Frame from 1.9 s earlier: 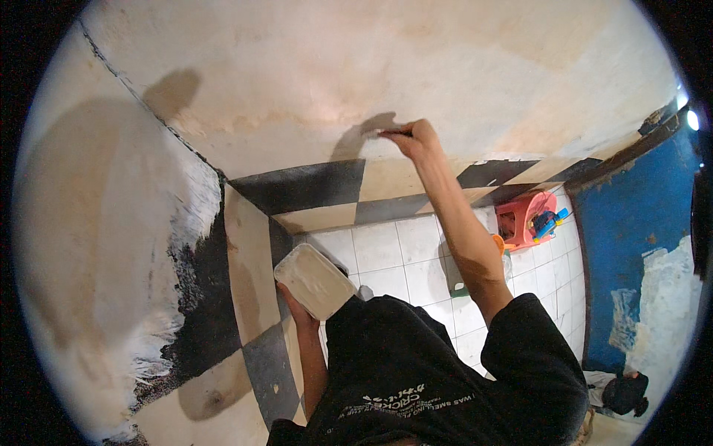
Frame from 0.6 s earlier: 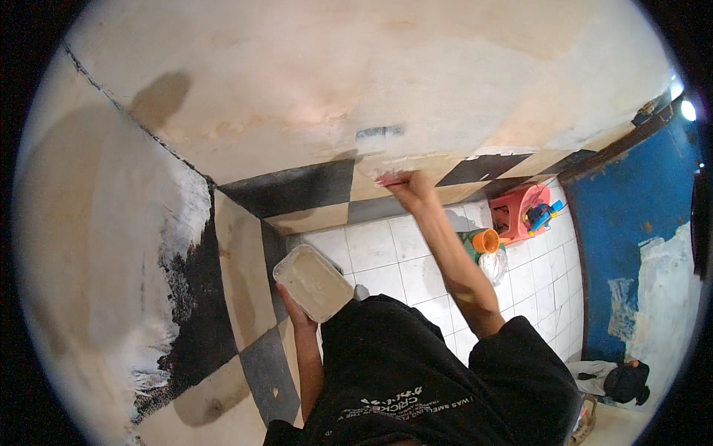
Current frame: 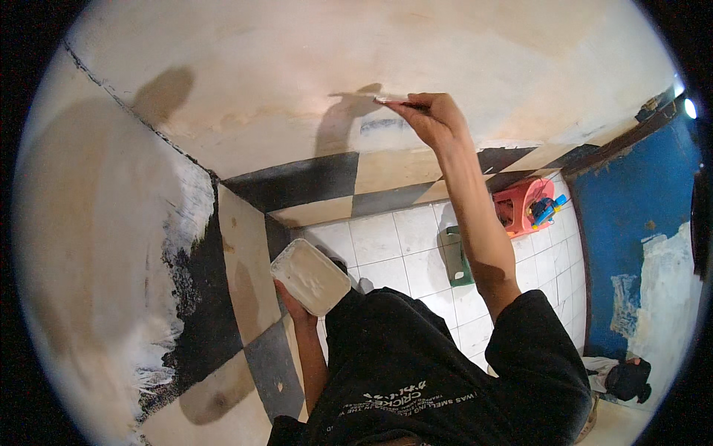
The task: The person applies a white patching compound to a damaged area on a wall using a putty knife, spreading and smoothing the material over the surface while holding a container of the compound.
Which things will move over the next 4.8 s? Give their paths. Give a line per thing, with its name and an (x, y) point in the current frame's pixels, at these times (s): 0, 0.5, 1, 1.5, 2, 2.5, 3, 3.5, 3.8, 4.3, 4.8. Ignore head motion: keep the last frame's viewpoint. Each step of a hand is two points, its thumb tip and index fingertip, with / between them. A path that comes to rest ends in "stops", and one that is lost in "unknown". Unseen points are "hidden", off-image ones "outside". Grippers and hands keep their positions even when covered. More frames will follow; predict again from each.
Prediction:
red putty knife: (396, 103) (393, 127) (402, 158) (444, 92) (370, 125) (403, 148) (435, 107) (404, 113) (435, 127) (385, 120) (391, 140)
right hand: (410, 101)/(398, 98) (408, 124)/(407, 128) (415, 149)/(404, 143) (458, 100)/(438, 97) (366, 127)/(370, 127) (409, 140)/(398, 139) (447, 114)/(431, 109) (412, 104)/(406, 109) (447, 129)/(429, 125) (395, 107)/(383, 117) (398, 131)/(386, 131)

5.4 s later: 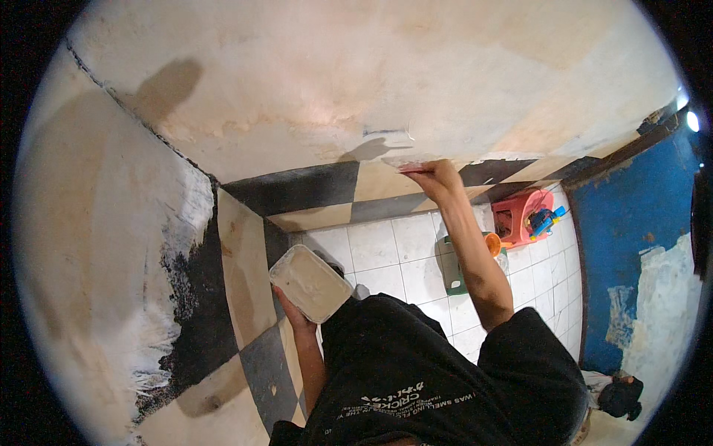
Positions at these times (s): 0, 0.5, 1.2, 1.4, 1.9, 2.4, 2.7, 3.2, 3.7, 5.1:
red putty knife: (411, 166) (428, 115) (390, 143) (379, 140) (431, 123) (396, 156) (367, 156) (392, 138) (377, 141) (383, 175)
plastic tub of patching compound: (311, 283) (307, 284) (334, 282) (334, 297) (327, 326) (326, 322) (328, 326) (330, 332) (329, 336) (336, 335)
left hand: (271, 290)/(288, 271) (269, 289)/(287, 269) (299, 275)/(315, 266) (300, 293)/(316, 284) (297, 325)/(312, 314) (296, 321)/(311, 309) (297, 326)/(313, 309) (300, 332)/(314, 321) (300, 334)/(314, 323) (307, 334)/(319, 323)
right hand: (417, 160)/(406, 159) (452, 125)/(435, 119) (381, 168)/(384, 149) (362, 157)/(367, 139) (410, 143)/(423, 124) (382, 174)/(389, 157) (356, 174)/(360, 157) (377, 156)/(384, 140) (360, 158)/(364, 143) (380, 189)/(378, 172)

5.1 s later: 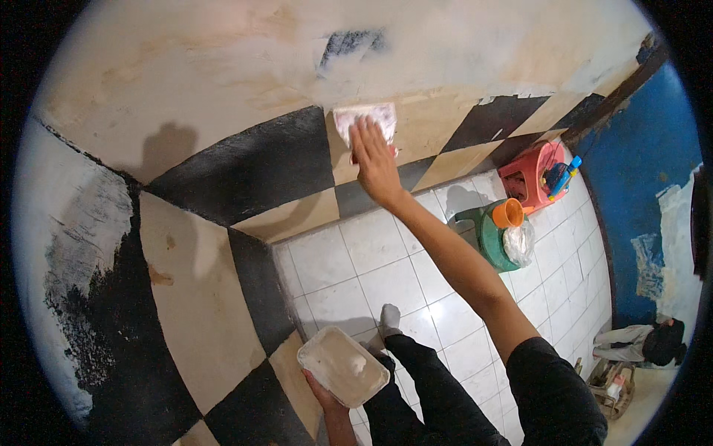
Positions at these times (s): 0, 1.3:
red putty knife: (365, 127) (351, 85)
plastic tub of patching compound: (343, 367) (352, 355)
left hand: (301, 373)/(318, 353) (311, 360)/(329, 340)
right hand: (366, 150)/(357, 122) (328, 119)/(337, 86)

